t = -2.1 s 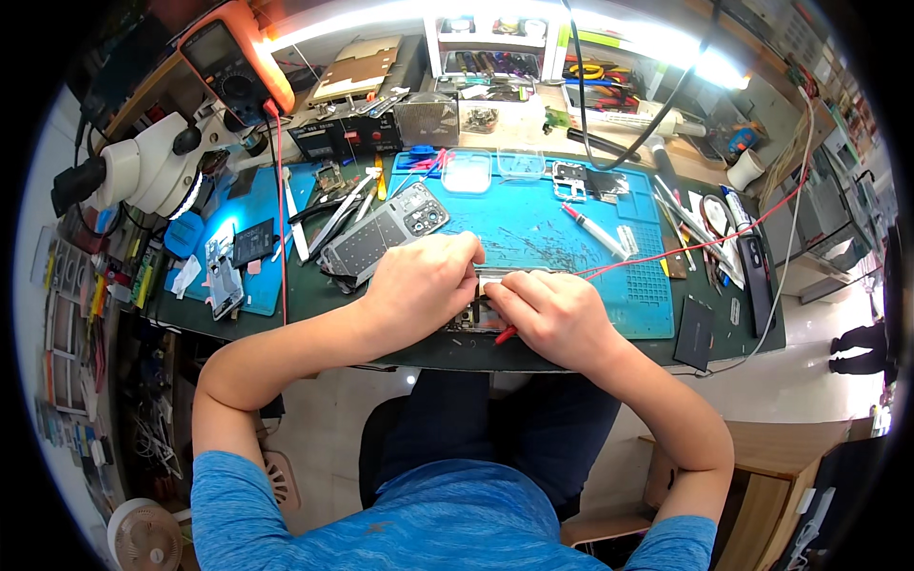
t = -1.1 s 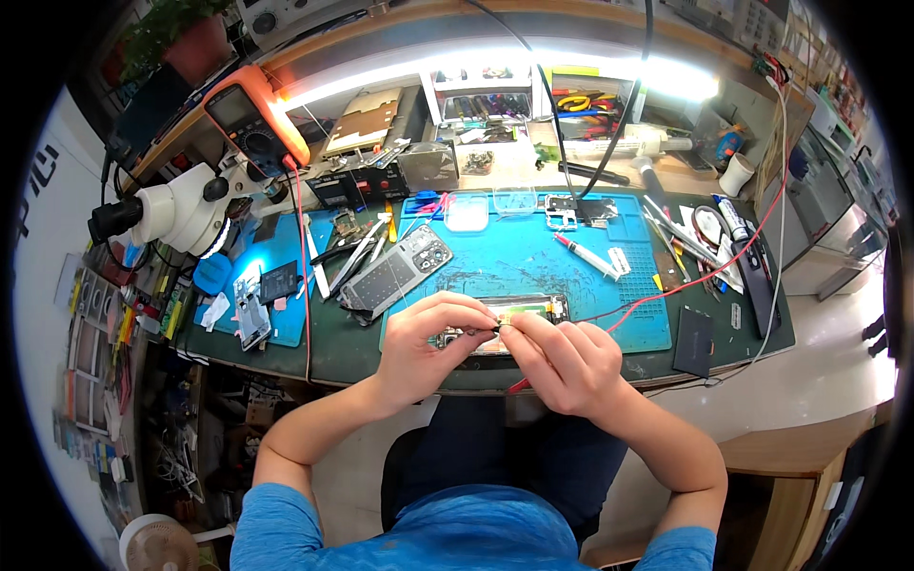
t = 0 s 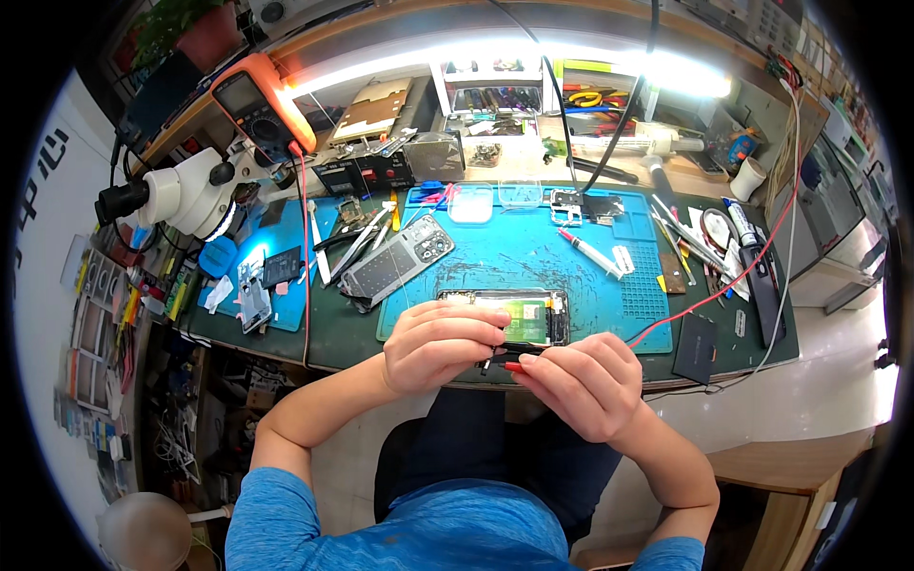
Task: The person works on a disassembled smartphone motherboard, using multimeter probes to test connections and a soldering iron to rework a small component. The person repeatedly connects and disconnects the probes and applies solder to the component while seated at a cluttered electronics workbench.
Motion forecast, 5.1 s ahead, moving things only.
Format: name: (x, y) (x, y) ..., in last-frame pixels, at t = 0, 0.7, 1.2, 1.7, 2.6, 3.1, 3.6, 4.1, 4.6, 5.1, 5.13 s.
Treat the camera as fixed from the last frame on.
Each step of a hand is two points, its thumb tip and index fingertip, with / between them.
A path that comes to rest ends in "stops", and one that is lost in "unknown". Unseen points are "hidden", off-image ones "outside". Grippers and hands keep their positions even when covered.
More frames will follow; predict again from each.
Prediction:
opened smartphone with exposed motherboard: (504, 317) (504, 317) (504, 317) (504, 317) (504, 317) (503, 331) stops
red and black alligator clip power leads: (516, 364) (524, 355) (522, 356) (533, 324) (502, 302) (502, 309) stops
small black battery connector strip: (487, 361) (500, 354) (505, 356) (498, 339) (487, 315) (490, 324) stops
left hand: (493, 349)/(483, 347) (493, 340)/(498, 341) (496, 345)/(502, 342) (503, 330)/(508, 316) (443, 302)/(448, 275) (456, 371)/(471, 302) (453, 376)/(470, 306) (456, 373)/(472, 310) stops
right hand: (517, 373)/(528, 355) (525, 368)/(537, 344) (524, 370)/(536, 350) (532, 337)/(540, 309) (518, 319)/(517, 309) (530, 328)/(501, 304) (519, 340)/(502, 308) stops

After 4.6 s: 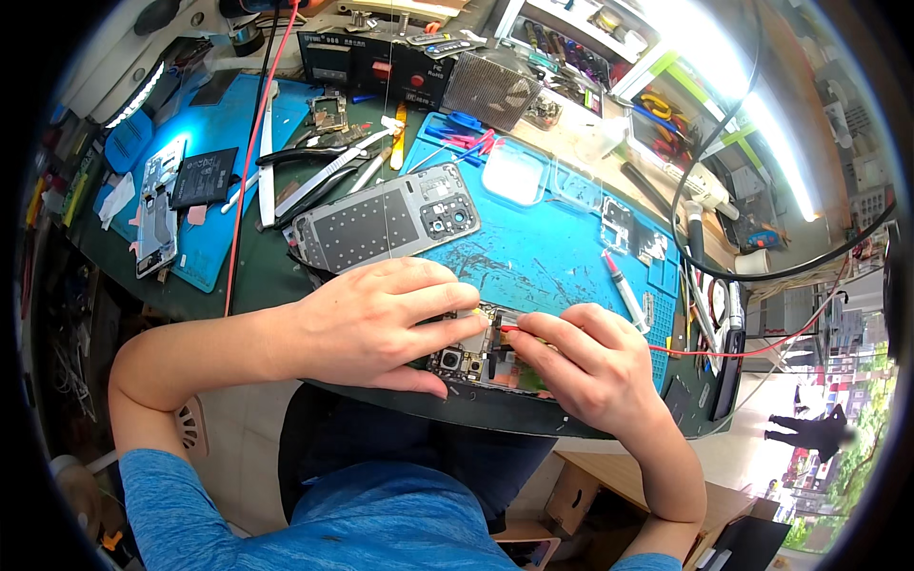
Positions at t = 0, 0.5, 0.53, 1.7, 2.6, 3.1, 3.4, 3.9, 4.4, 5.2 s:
opened smartphone with exposed motherboard: (498, 351) (496, 351) (496, 351) (493, 337) (492, 342) (489, 339) (489, 340) (486, 341) (483, 339) (490, 342)
red and black alligator clip power leads: (511, 333) (509, 333) (509, 333) (509, 334) (531, 344) (527, 345) (524, 346) (526, 347) (519, 350) (528, 342)
left hand: (436, 391)/(480, 323) (432, 381)/(476, 324) (432, 381)/(477, 325) (450, 388)/(504, 364) (436, 385)/(493, 344) (438, 383)/(499, 353) (451, 376)/(499, 383) (448, 376)/(497, 386) (432, 378)/(481, 342) (427, 371)/(466, 348)
right hand: (520, 373)/(523, 335) (521, 372)/(520, 331) (521, 372)/(519, 332) (520, 371)/(513, 355) (519, 373)/(513, 355) (516, 375)/(513, 360) (518, 372)/(517, 361) (513, 372)/(514, 358) (510, 369)/(511, 361) (514, 366)/(511, 342)

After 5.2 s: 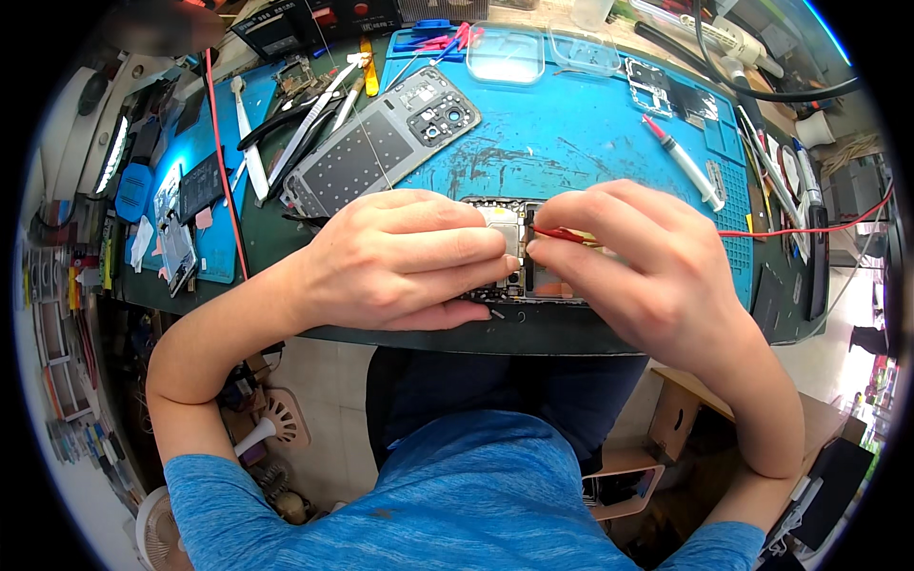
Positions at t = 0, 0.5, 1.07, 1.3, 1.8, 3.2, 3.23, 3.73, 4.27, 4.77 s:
opened smartphone with exposed motherboard: (543, 254) (558, 254) (558, 247) (561, 247) (563, 247) (558, 222) (564, 219) (531, 210) (525, 208) (516, 200)
red and black alligator clip power leads: (566, 236) (570, 198) stops
left hand: (470, 301)/(504, 263) (473, 304)/(503, 263) (471, 285)/(508, 226) (484, 286)/(539, 227) (473, 271)/(544, 201) (486, 238)/(533, 106) (485, 237)/(530, 106) (475, 214)/(509, 96) stops
right hand: (567, 274)/(551, 243) (585, 317)/(583, 286) (578, 301)/(582, 267) (580, 296)/(583, 264) (579, 300)/(588, 264) (610, 269)/(591, 250) (608, 268)/(591, 249) (598, 252)/(578, 232) (596, 252)/(576, 229) unknown

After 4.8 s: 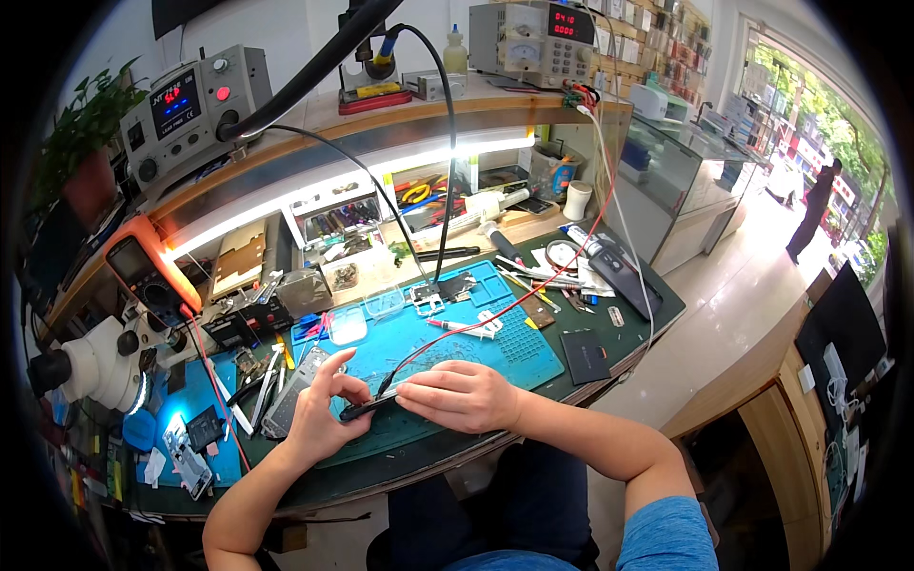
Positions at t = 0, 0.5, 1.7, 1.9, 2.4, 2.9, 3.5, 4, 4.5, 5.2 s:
opened smartphone with exposed motherboard: (383, 400) (382, 400) (399, 412) (402, 419) (395, 424) (394, 423) (394, 423) (399, 420) (392, 367) (406, 354)
red and black alligator clip power leads: (387, 381) (387, 381) (387, 381) (395, 402) (399, 403) (397, 403) (399, 401) (405, 384) (457, 393) (426, 414)
small black battery connector strip: (385, 413) (385, 413) (385, 413) hidden hidden hidden hidden hidden (440, 403) (416, 421)

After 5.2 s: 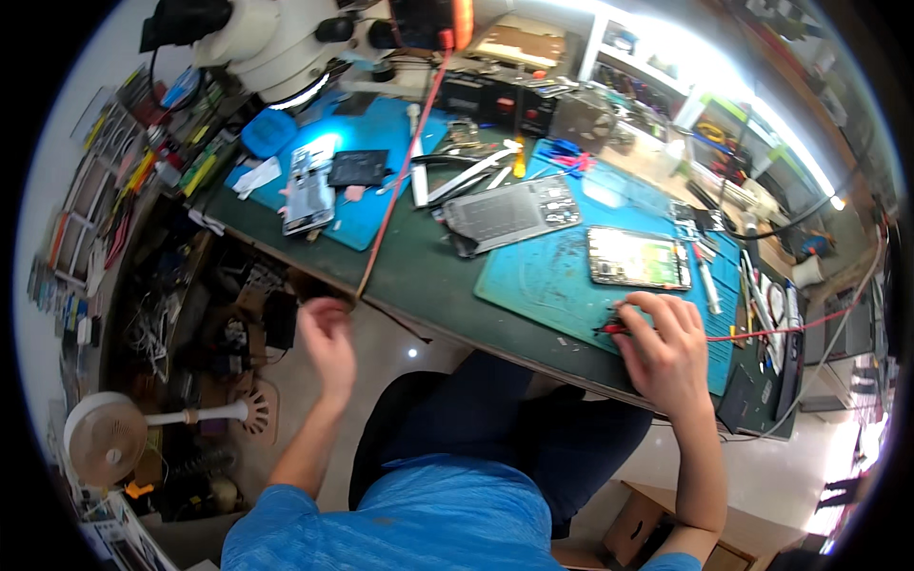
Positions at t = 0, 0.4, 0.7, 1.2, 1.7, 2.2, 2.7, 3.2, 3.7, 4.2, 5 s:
red and black alligator clip power leads: (614, 327) (624, 343) (624, 343) (624, 343) (636, 331) (608, 320) (615, 326) (622, 333) stops
small black battery connector strip: (600, 325) (612, 352) (612, 352) (612, 352) (601, 331) (591, 312) (595, 319) (600, 327) (603, 324) (600, 328) (600, 335)
red multimeter probe: hidden hidden (452, 417) (675, 485) (671, 464) (662, 448) (631, 361) (643, 404) (629, 384) (628, 383) (634, 393)
black multimeter probe: hidden (431, 351) (457, 422) (683, 484) (675, 466) (665, 427) (622, 343) (564, 313) (533, 315) (524, 340) (523, 355)
left hand: (344, 315)/(331, 294) (419, 367)/(420, 363) (358, 429)/(371, 442) (418, 385)/(420, 385) (610, 376)/(632, 331) (611, 297)/(621, 281) (607, 327)/(642, 308) (593, 302)/(610, 289) (569, 309)/(593, 297) (561, 337)/(584, 320) (559, 352)/(581, 335)
right hand: (621, 339)/(624, 307) (618, 396)/(655, 320) (449, 460)/(447, 411) (699, 496)/(704, 462) (689, 500)/(668, 445) (648, 410)/(672, 394) (624, 347)/(637, 327) (618, 367)/(630, 353) (585, 376)/(611, 330) (592, 360)/(613, 342) (614, 353)/(612, 352)

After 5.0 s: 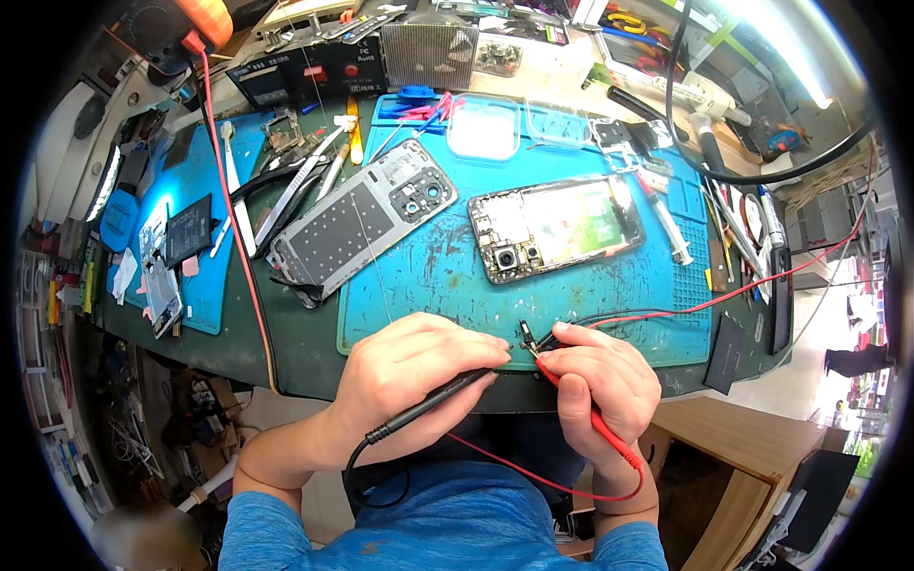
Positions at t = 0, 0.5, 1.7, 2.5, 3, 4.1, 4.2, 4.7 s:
red multimeter probe: (588, 414) (598, 418) (598, 421) (605, 415) (603, 397) (603, 384) (604, 384) (595, 390)
black multimeter probe: (430, 403) (437, 399) (435, 405) (436, 405) (458, 385) (164, 111) (160, 128) (374, 337)
left hand: (479, 378)/(498, 359) (484, 377)/(504, 359) (482, 379)/(503, 364) (485, 378)/(506, 364) (497, 377)/(512, 356) (159, 69)/(178, 62) (159, 76)/(177, 59) (429, 313)/(451, 289)
right hand: (552, 365)/(549, 364) (530, 375)/(552, 362) (543, 373)/(559, 370) (564, 360)/(566, 373) (570, 353)/(568, 363) (565, 338)/(569, 355) (567, 337)/(570, 355) (560, 344)/(566, 363)

